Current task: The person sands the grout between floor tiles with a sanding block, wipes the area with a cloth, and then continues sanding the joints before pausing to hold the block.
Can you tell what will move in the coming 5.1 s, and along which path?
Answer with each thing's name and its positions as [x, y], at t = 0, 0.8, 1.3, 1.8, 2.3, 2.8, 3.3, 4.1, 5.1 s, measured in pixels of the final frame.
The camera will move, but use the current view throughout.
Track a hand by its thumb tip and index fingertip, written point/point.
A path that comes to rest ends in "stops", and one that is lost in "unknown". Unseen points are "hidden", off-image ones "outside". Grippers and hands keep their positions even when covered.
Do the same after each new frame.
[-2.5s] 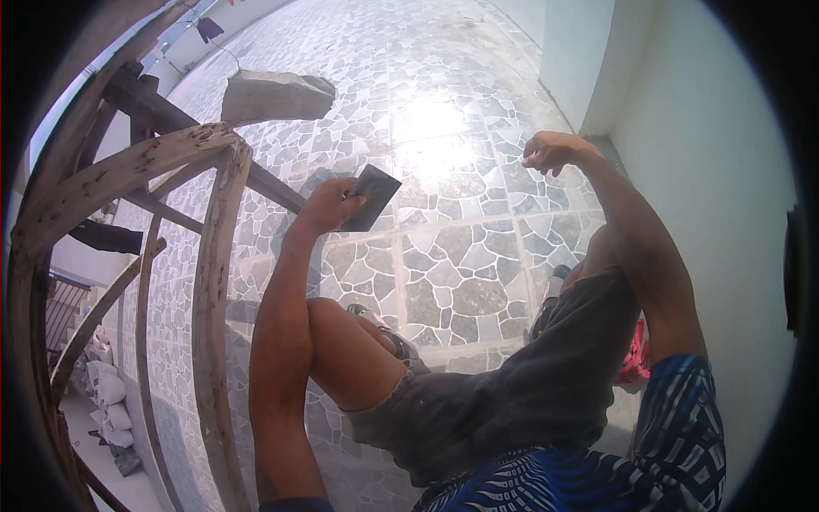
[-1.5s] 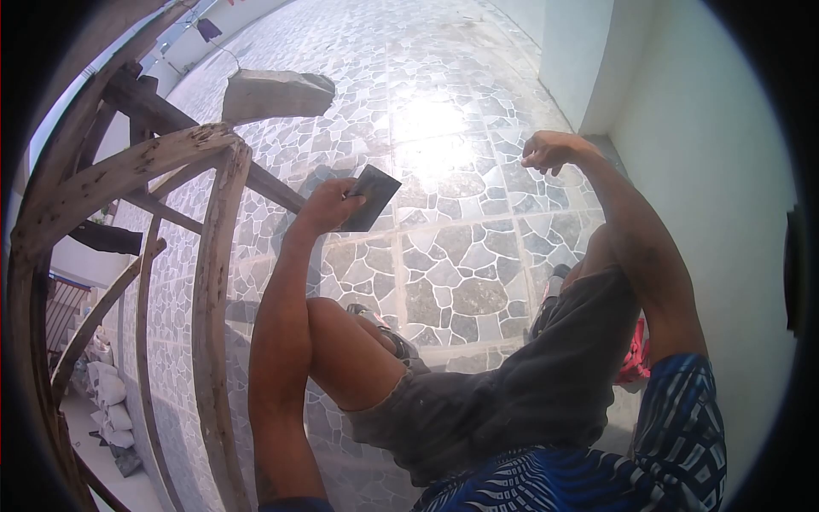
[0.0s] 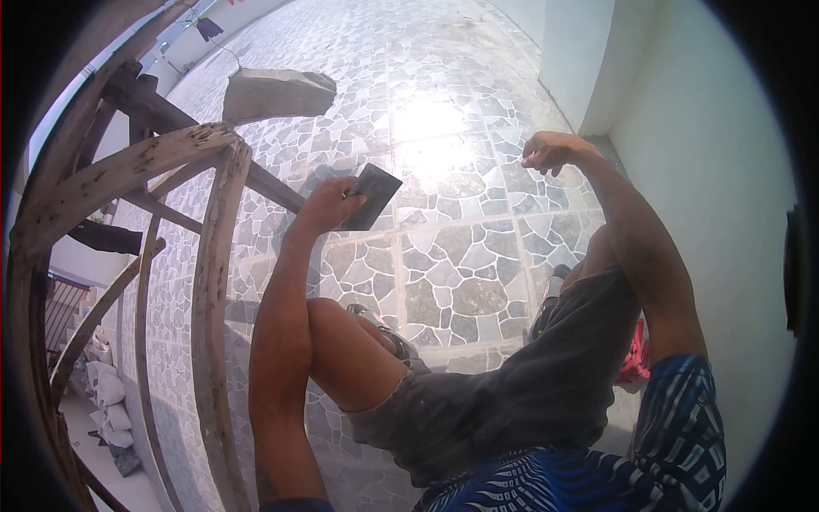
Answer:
dark rectangular sanding pad: [371, 197] [372, 198] [372, 197] [372, 198] [372, 197] [371, 197] [370, 198] [403, 175] [433, 141]
left hand: [363, 199]/[361, 193] [364, 198]/[363, 192] [364, 199]/[363, 192] [362, 199]/[363, 192] [362, 199]/[362, 193] [363, 199]/[362, 193] [363, 198]/[364, 189] [383, 154]/[396, 166] [407, 138]/[416, 145]
right hand: [526, 164]/[529, 162] [525, 164]/[528, 162] [525, 164]/[528, 163] [525, 164]/[528, 162] [523, 163]/[528, 162] [523, 163]/[527, 163] [523, 163]/[527, 163] [469, 157]/[471, 165] [428, 104]/[423, 120]

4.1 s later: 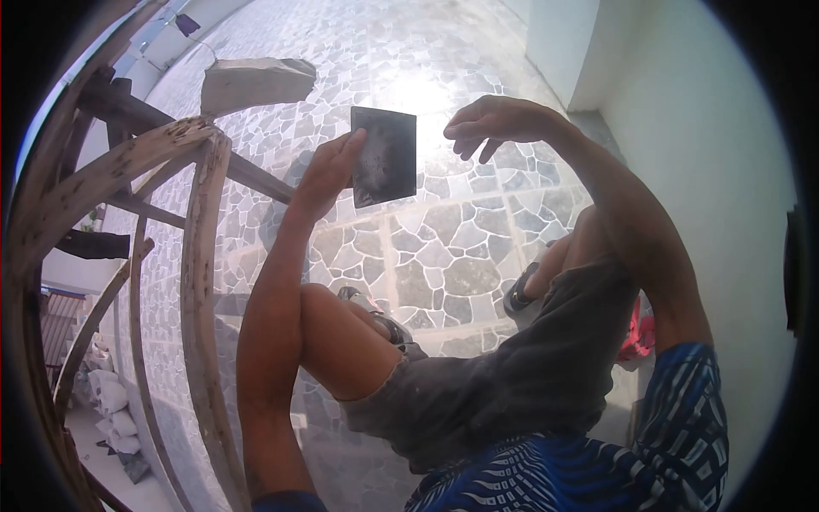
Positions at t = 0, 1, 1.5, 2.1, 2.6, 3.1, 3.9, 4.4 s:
dark rectangular sanding pad: [383, 156] [413, 118] [441, 100] [487, 100] [489, 124] stops
left hand: [361, 135]/[376, 147] [384, 117]/[395, 123] [417, 148]/[422, 158] [379, 201]/[380, 201] [392, 194]/[394, 194] stops
right hand: [451, 133]/[455, 142] [406, 80]/[401, 97] [432, 58]/[427, 70] [475, 81]/[481, 89] [472, 113]/[477, 110] [474, 114]/[479, 113] stops

